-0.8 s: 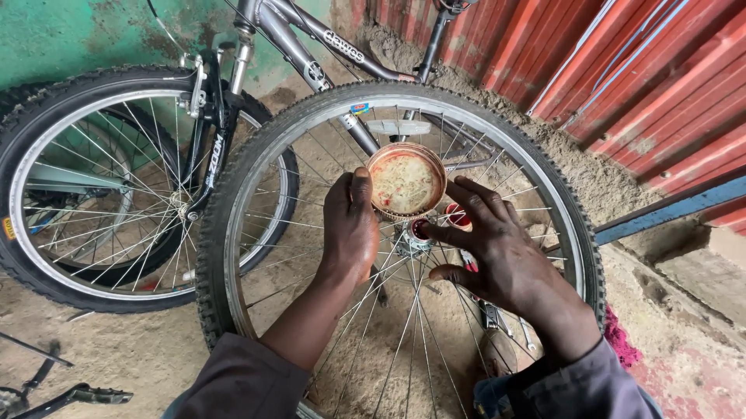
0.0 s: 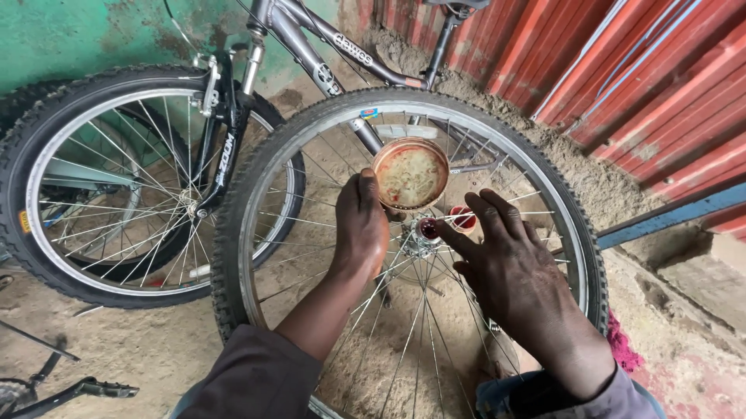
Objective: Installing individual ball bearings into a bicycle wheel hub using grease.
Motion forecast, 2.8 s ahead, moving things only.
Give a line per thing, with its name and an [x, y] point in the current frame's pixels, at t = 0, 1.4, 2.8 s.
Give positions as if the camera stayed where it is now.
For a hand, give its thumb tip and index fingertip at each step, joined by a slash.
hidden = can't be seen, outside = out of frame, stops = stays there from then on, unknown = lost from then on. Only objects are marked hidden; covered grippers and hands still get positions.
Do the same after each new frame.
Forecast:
right hand: [455, 264]/[432, 224] [445, 280]/[444, 249] [441, 269]/[433, 242]

